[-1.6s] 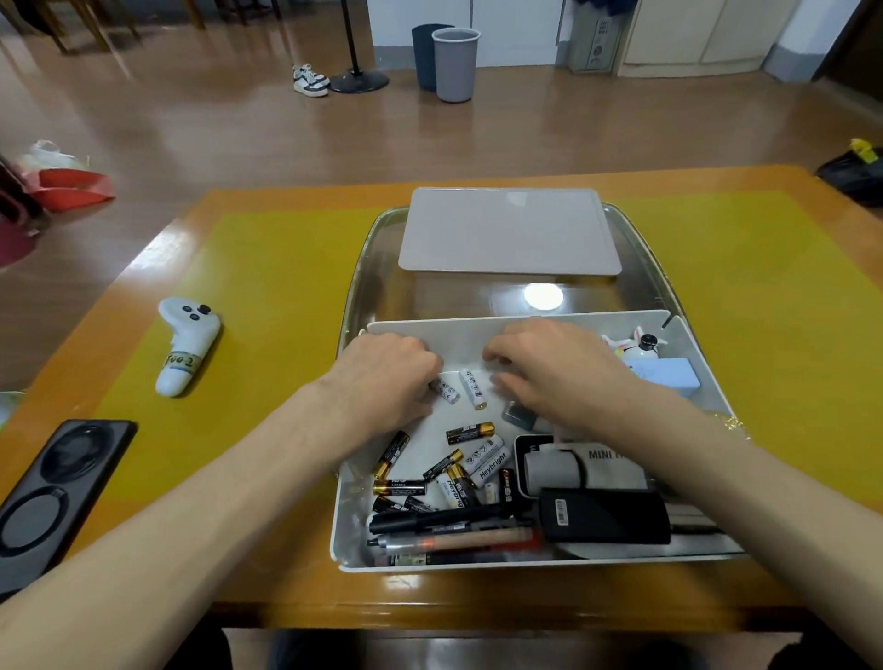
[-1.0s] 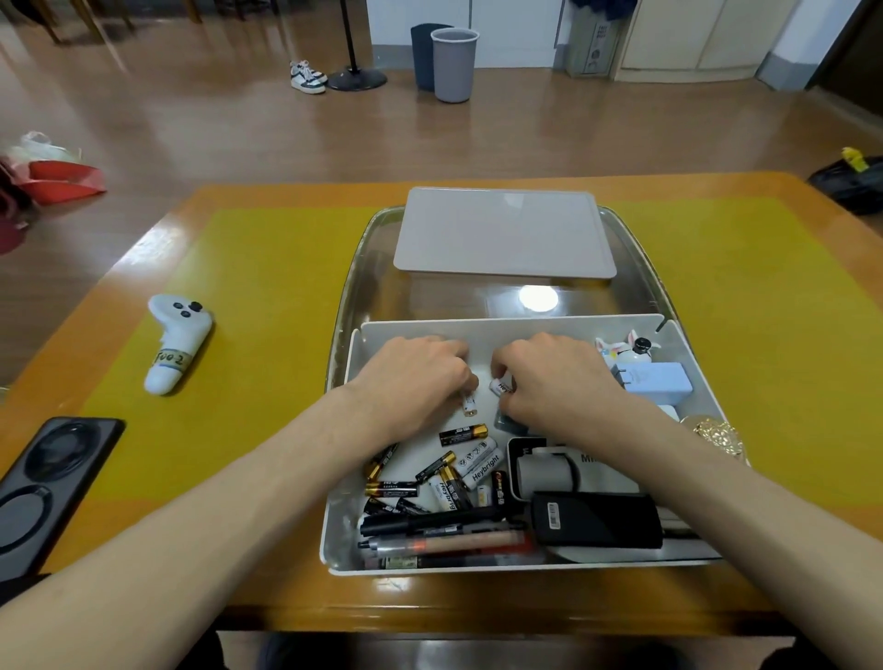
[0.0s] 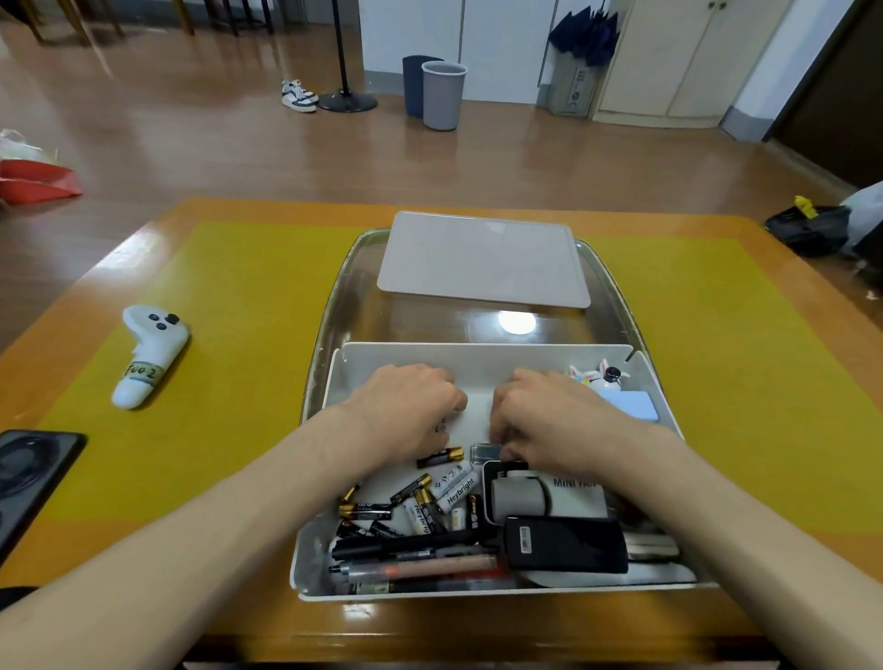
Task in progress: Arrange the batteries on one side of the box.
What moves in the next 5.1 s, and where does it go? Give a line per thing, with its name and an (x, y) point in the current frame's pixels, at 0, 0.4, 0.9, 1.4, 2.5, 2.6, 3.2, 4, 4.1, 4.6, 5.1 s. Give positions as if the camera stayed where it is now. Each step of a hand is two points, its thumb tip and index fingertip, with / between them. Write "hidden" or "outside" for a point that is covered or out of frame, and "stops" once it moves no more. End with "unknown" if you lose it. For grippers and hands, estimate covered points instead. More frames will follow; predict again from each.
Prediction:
small bottle with white cap: (486, 452) (502, 450) (494, 450) hidden (440, 399) stops
blue patterned eraser: hidden (549, 411) (549, 418) (556, 365) (528, 393) (516, 399) hidden hidden hidden hidden hidden
white battery: hidden hidden hidden hidden hidden (423, 428) (386, 436) (405, 418) (406, 418) (408, 426) (417, 433)
left hand: (450, 427)/(461, 405) (499, 448)/(502, 437) (492, 458)/(500, 450) (505, 455)/(498, 449) (483, 372)/(488, 364) (463, 367)/(476, 356) (396, 454)/(390, 422) (412, 432)/(399, 388) (413, 434)/(401, 392) (420, 447)/(405, 392) (424, 452)/(400, 420)
right hand: (493, 449)/(488, 436) (573, 361)/(561, 359) (532, 422)/(513, 399) (547, 372)/(547, 362) (517, 389)/(529, 384) (501, 396)/(515, 388) (438, 410)/(453, 391) (431, 436)/(440, 404) (447, 430)/(452, 399) (450, 428)/(436, 408) (454, 436)/(435, 411)

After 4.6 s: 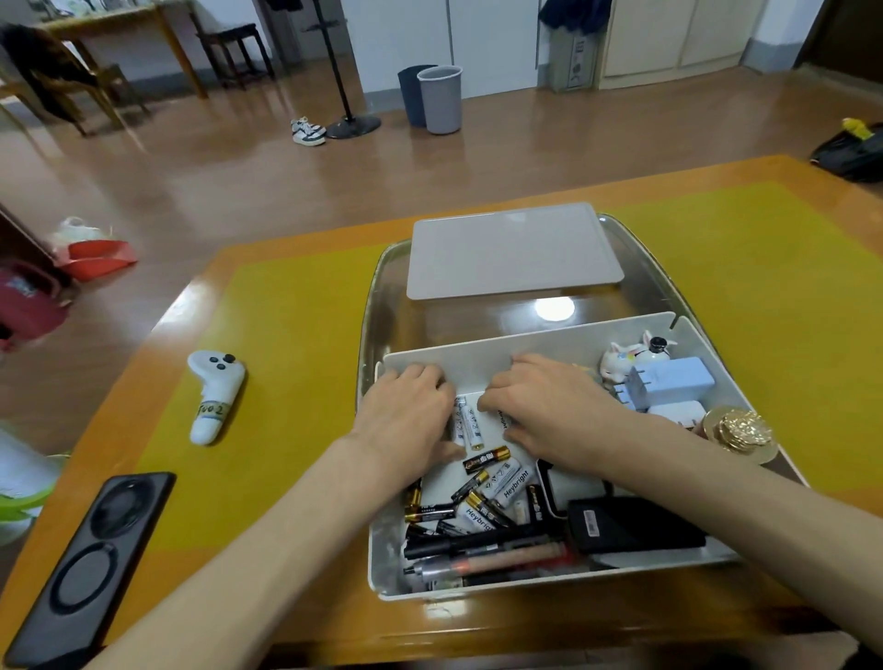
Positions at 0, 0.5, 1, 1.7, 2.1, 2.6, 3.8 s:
blue patterned eraser: hidden hidden hidden (521, 410) (535, 416) (534, 417) (539, 406)
white battery: (472, 427) (480, 429) (482, 426) (471, 418) (470, 423) hidden (384, 426)
white battery: (457, 427) (465, 431) (468, 428) (457, 424) hidden hidden (388, 426)
left hand: (472, 446)/(448, 394) (476, 450)/(448, 421) (477, 445)/(450, 417) (474, 450)/(465, 394) (468, 430)/(475, 397) (471, 423)/(470, 408) (418, 385)/(428, 356)
right hand: (498, 423)/(481, 405) (503, 430)/(481, 408) (485, 435)/(504, 411) (493, 425)/(490, 387) (540, 415)/(534, 397) (516, 425)/(511, 412) (503, 385)/(507, 377)

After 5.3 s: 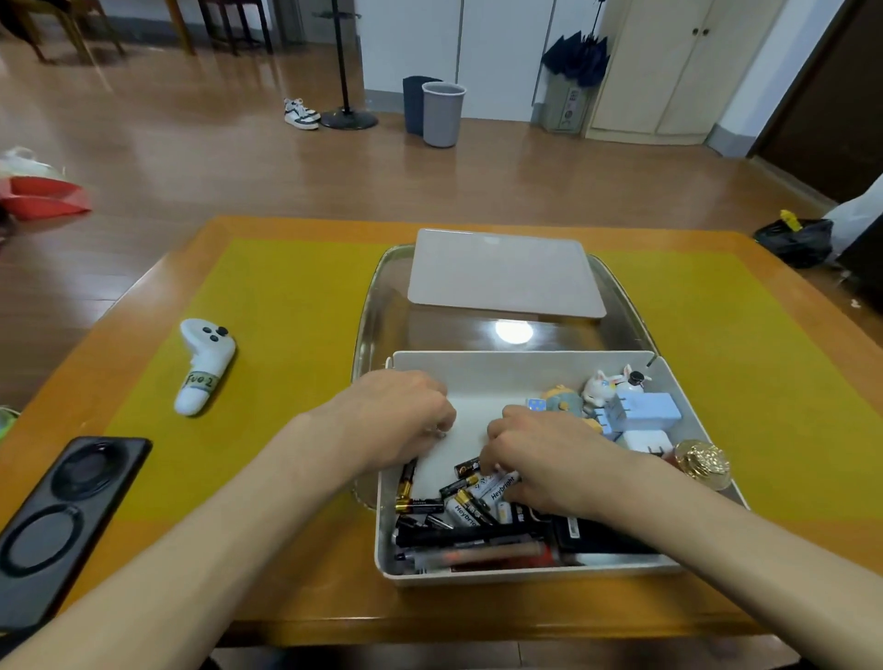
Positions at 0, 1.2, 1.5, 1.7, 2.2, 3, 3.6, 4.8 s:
black and gold battery: (469, 467) (469, 467) (469, 467) (469, 467) (469, 467) (469, 467) (474, 439) (472, 416)
white Heybright batteries: (494, 486) (479, 432) (475, 417) (460, 420) (507, 405) (478, 411) (455, 416) (455, 416)
left hand: (441, 436)/(445, 431) (433, 401)/(433, 388) (432, 402)/(434, 388) (444, 413)/(441, 403) (479, 422)/(459, 405) (436, 410)/(443, 411) (437, 422)/(438, 420) (444, 455)/(442, 447)
right hand: (497, 483)/(479, 463) (490, 488)/(498, 468) (466, 417)/(493, 436) (452, 420)/(472, 437) (499, 429)/(509, 419) (459, 406)/(477, 397) (478, 442)/(477, 432) (488, 457)/(485, 448)

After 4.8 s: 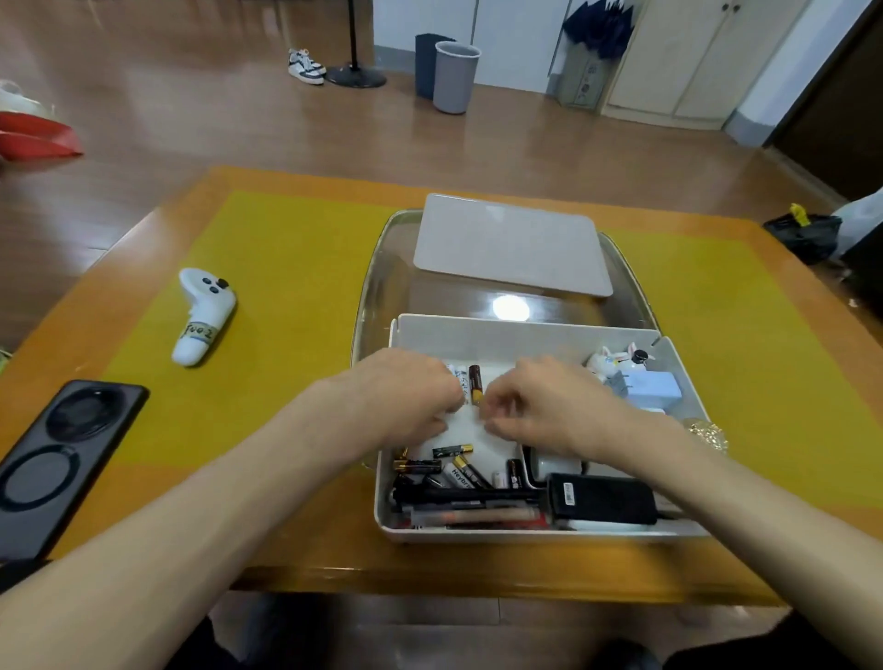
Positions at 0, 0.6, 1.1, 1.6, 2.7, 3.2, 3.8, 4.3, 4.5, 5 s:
black pen: (465, 495) (461, 470) (460, 468) (461, 490) stops
black and gold battery: (453, 450) hidden hidden hidden (453, 462) (462, 453) (472, 443) (472, 443) (477, 450) (507, 368)
black and gold battery: (401, 437) (401, 437) (401, 437) (401, 437) (401, 437) (401, 437) (401, 437) (416, 428) (422, 424) (435, 416)
left hand: (445, 420)/(442, 412) (451, 432)/(455, 428) (444, 437)/(446, 425) (440, 473)/(435, 446) (445, 477)/(435, 453) (467, 408)/(458, 403) (454, 431)/(443, 402) (432, 448)/(430, 407) (408, 434)/(411, 404) (438, 433)/(443, 396)
right hand: (489, 424)/(485, 416) (507, 489)/(490, 465) (502, 479)/(491, 461) (458, 464)/(480, 449) (494, 379)/(520, 388) (494, 373)/(500, 360) (486, 407)/(489, 369) (481, 423)/(474, 396) (477, 451)/(458, 434) (501, 377)/(506, 370)

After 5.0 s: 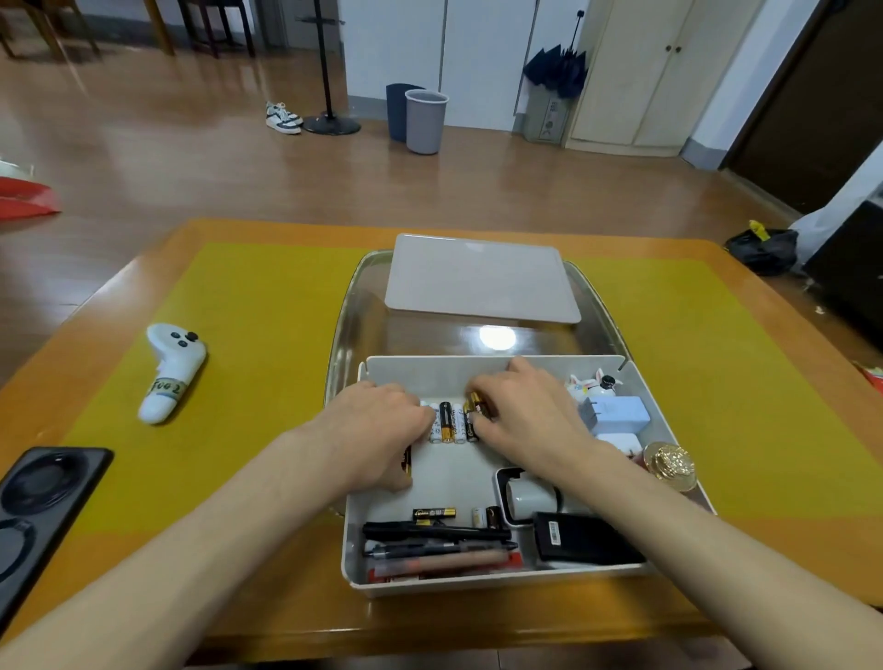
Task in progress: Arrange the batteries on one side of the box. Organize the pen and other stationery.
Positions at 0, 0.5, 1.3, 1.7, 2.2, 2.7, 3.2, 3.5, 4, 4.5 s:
black pen: (436, 531) (436, 531) (436, 531) (436, 531) (436, 531) (419, 537) (430, 540) stops
black and gold battery: (476, 403) (491, 419) stops
black and gold battery: (435, 512) (435, 512) (435, 512) (435, 512) (435, 512) (441, 512) (415, 494) (400, 483) (376, 467) (376, 467)
black and gold battery: (407, 457) (462, 424) (490, 425) (469, 421) stops
left hand: (412, 475)/(416, 436) (475, 442)/(467, 410) (504, 441)/(495, 400) (471, 419)/(468, 387) (408, 494)/(404, 475) (434, 512)/(425, 494) (411, 467)/(400, 457) (395, 454)/(392, 436) (403, 405)/(393, 412) (337, 388)/(338, 394)
right hand: (473, 412)/(478, 404) (506, 418)/(498, 389) (506, 437)/(515, 406) (511, 418)/(518, 406) (466, 505)/(450, 498) (493, 545)/(466, 501) (487, 522)/(465, 499) (433, 516)/(465, 508) (437, 473)/(443, 440) (384, 480)/(384, 470)

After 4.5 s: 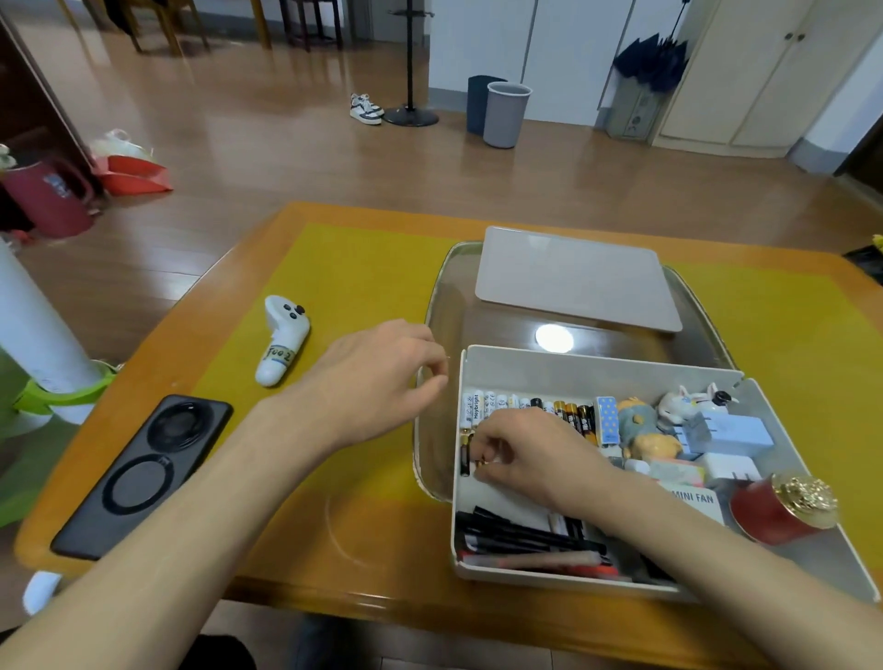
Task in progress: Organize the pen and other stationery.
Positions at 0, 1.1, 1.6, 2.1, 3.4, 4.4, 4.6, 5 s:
black pen: (530, 533) (562, 542) (540, 539) (540, 539) (540, 539) (514, 397) (491, 353) (493, 316)
gray click pen: (522, 545) (522, 545) (522, 545) (522, 545) (522, 545) (531, 556) (523, 554) (518, 523)
left hand: (448, 371)/(445, 378) (523, 541)/(504, 528) (495, 505)/(505, 515) (501, 526)/(505, 521) (516, 465)/(510, 452) (474, 412)/(479, 403) (455, 388)/(457, 371) (464, 352)/(467, 332)
right hand: (475, 468)/(476, 458) (589, 520)/(530, 512) (551, 489)/(573, 468) (554, 467)/(579, 456) (535, 497)/(545, 467) (552, 532)/(534, 524) (542, 533)/(522, 525) (533, 526)/(528, 499)

